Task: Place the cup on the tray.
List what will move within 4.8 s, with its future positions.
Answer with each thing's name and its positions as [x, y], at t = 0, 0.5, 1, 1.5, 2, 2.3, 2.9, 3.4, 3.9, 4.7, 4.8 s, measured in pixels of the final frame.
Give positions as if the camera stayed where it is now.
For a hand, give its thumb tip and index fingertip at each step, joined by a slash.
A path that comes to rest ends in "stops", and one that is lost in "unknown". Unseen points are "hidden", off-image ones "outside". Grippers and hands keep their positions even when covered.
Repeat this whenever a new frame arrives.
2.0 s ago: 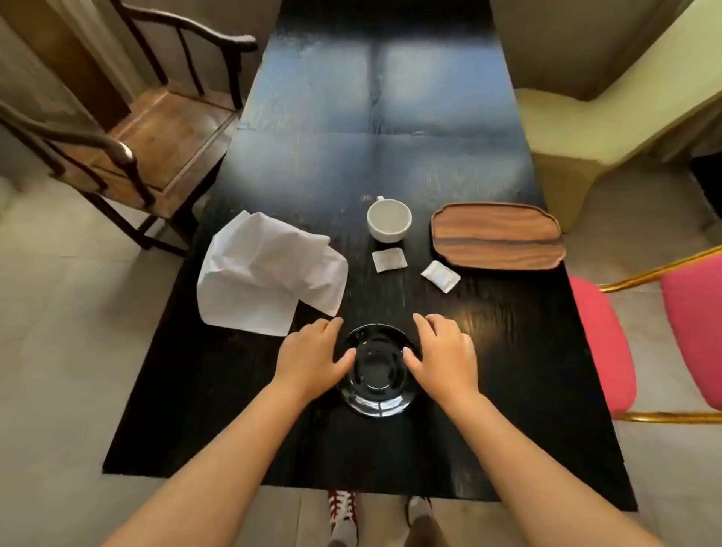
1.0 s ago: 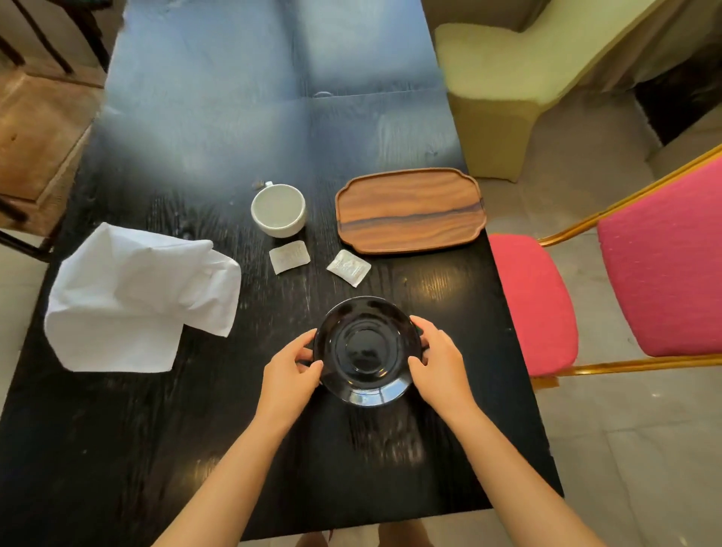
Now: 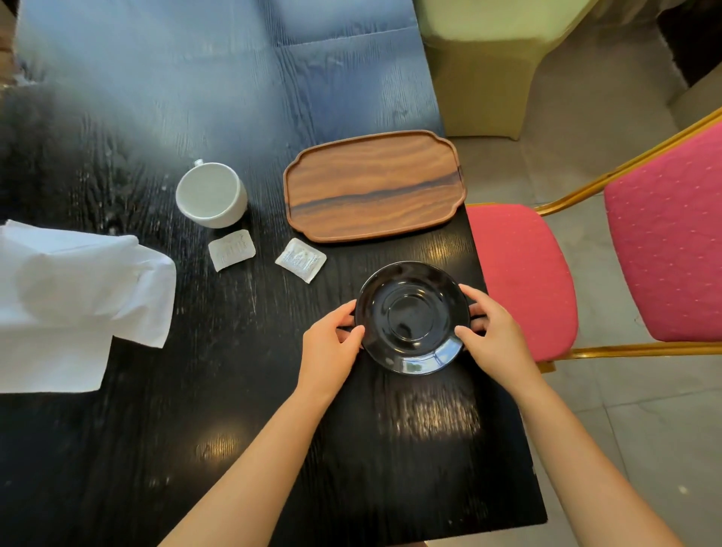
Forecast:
white cup: [211, 194] [211, 194] [211, 194] [215, 193] [306, 244] [381, 274] [412, 313] [412, 314] [412, 315] [429, 303] [429, 303]
left hand: [358, 329]/[355, 298] [281, 301]/[279, 269] [208, 238]/[193, 193] [192, 213]/[174, 185] [280, 257]/[279, 230] [358, 287]/[355, 258] [392, 324]/[393, 297] [388, 328]/[383, 295] [389, 333]/[377, 299] [219, 343]/[208, 321] [128, 360]/[115, 325]
right hand: [459, 330]/[454, 285] [401, 269]/[410, 237] [239, 216]/[222, 171] [241, 222]/[249, 206] [328, 273]/[330, 206] [415, 287]/[409, 253] [447, 326]/[440, 293] [451, 316]/[444, 291] [452, 316]/[443, 292] [294, 312]/[298, 276] [221, 321]/[223, 277]

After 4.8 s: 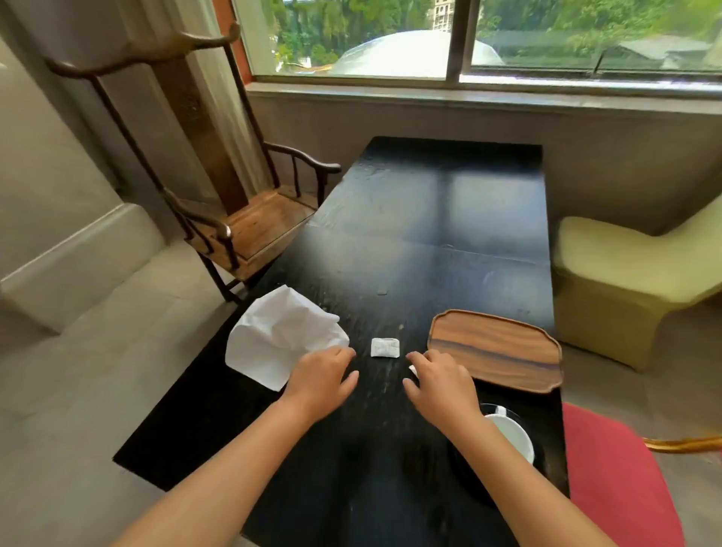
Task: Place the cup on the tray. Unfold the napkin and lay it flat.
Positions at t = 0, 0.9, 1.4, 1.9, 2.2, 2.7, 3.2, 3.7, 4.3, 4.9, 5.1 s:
white cloth napkin: [282, 335] [282, 335] [284, 332] [282, 308] [227, 273] [210, 290] [245, 308] [225, 263] [264, 385] [260, 401] [260, 401]
left hand: [359, 368]/[354, 352] [270, 380]/[273, 360] [258, 358]/[261, 364] [195, 279]/[197, 278] [152, 199]/[149, 188] [138, 207]/[125, 207] [130, 212]/[138, 213] [88, 208]/[97, 202] [138, 443]/[144, 442] [127, 463]/[139, 455] [127, 464]/[140, 455]
right hand: [404, 371]/[409, 352] [295, 377]/[304, 352] [320, 382]/[314, 374] [338, 288]/[335, 285] [347, 296]/[334, 289] [309, 277]/[314, 282] [303, 237]/[289, 240] [290, 241]/[296, 241] [303, 506]/[297, 499] [286, 542]/[294, 532] [283, 541]/[292, 537]

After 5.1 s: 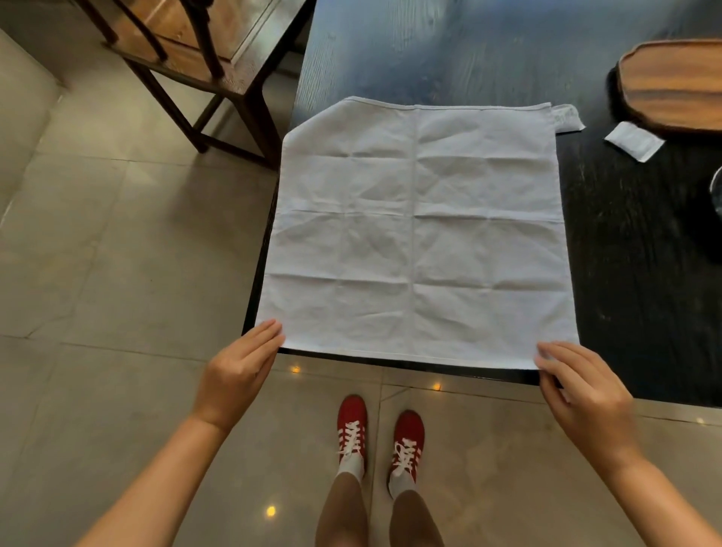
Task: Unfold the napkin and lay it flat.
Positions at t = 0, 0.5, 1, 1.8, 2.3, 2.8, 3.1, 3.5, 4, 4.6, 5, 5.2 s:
small white sachet: [566, 118] [566, 118] [566, 118] [571, 106] [596, 108] stops
left hand: [275, 345]/[280, 330] [446, 306]/[437, 253] [450, 314]/[436, 259] [448, 320]/[432, 264] [448, 322]/[432, 267] [450, 315]/[433, 257] [434, 195]/[431, 152] [365, 117]/[359, 106] [358, 88]/[355, 59] [447, 172]/[451, 128] [346, 139]/[336, 106] [382, 150]/[370, 108]
right hand: [543, 369]/[540, 362] [463, 315]/[471, 269] [500, 277]/[521, 234] [557, 141]/[545, 107] [476, 151]/[480, 108] [487, 142]/[496, 109] [488, 141]/[498, 106] [487, 143]/[499, 107] [488, 142]/[499, 106] [488, 142]/[499, 108] [491, 142]/[501, 108] [479, 148]/[488, 111]

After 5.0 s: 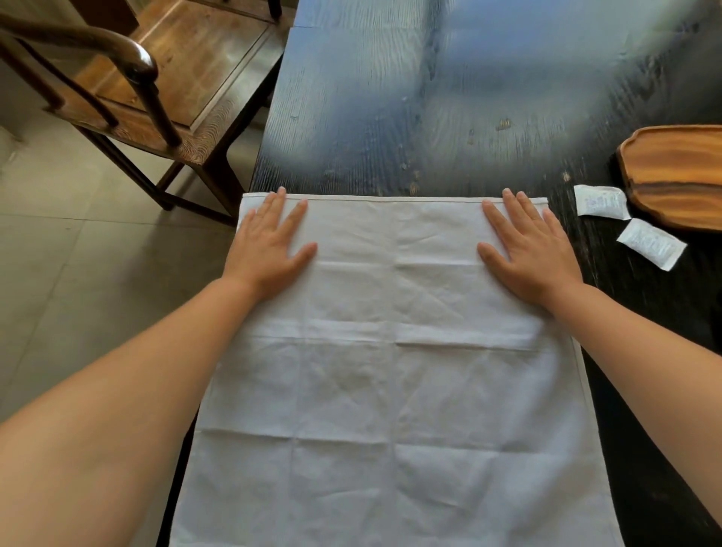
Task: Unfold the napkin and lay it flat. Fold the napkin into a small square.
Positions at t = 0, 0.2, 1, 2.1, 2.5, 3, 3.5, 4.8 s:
white cloth napkin: [394, 346] [394, 346] [394, 346] [398, 346] [399, 304] [400, 302] [399, 299] [436, 422]
left hand: [310, 238]/[297, 197] [351, 266]/[334, 215] outside/[349, 462] [264, 427]/[269, 417] [256, 239]/[261, 237] [278, 216]/[280, 222] [282, 210]/[288, 208] [432, 380]/[428, 325]
right hand: [484, 243]/[492, 201] [472, 258]/[479, 212] [483, 541]/[477, 456] [570, 446]/[565, 439] [527, 252]/[528, 251] [495, 220]/[493, 224] [496, 216]/[494, 218] [577, 389]/[594, 338]

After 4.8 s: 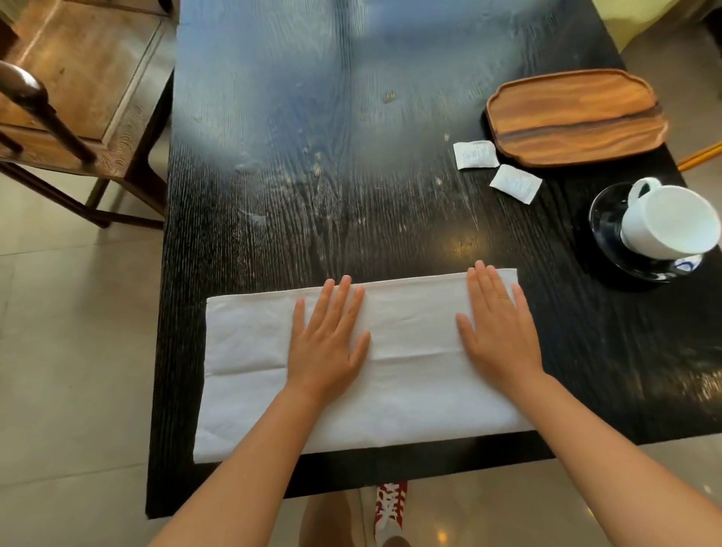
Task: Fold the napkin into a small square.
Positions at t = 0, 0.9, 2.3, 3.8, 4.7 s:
white cloth napkin: [367, 363] [372, 364] [372, 364] [342, 389] [289, 385]
left hand: [352, 330]/[344, 286] [295, 417]/[264, 362] [328, 438]/[293, 380] [355, 317]/[359, 310] [206, 361]/[208, 362]
right hand: [464, 312]/[476, 270] [463, 311]/[475, 270] [536, 425]/[566, 396] [344, 442]/[345, 447] [214, 468]/[207, 460]

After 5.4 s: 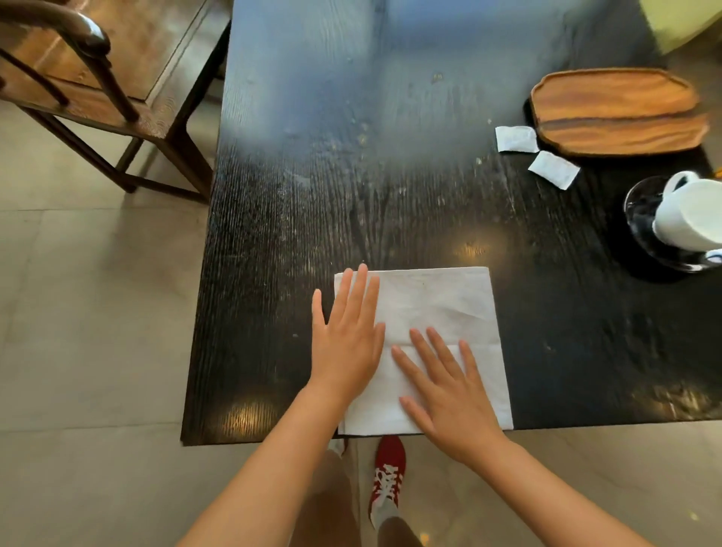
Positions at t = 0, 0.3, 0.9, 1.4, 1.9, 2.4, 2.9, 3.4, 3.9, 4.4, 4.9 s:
white cloth napkin: [420, 347] [420, 347] [420, 347] [420, 347] [420, 347] [423, 390] [425, 355] [418, 344] [414, 344] [414, 344] [389, 368]
left hand: [374, 321]/[366, 277] [379, 322]/[368, 285] [378, 323]/[368, 283] [443, 399]/[440, 347] [386, 422]/[366, 359] [358, 450]/[360, 410] [348, 363]/[348, 360] [355, 331]/[327, 298] [413, 350]/[396, 307] [380, 365]/[369, 316] [408, 336]/[373, 289]
right hand: [399, 390]/[399, 340] [388, 318]/[391, 276] [452, 336]/[475, 287] [468, 398]/[477, 345] [465, 403]/[478, 347] [493, 448]/[484, 410] [506, 359]/[512, 368] [492, 329]/[497, 328] [441, 341]/[440, 297] [460, 344]/[454, 298] [425, 426]/[443, 376]

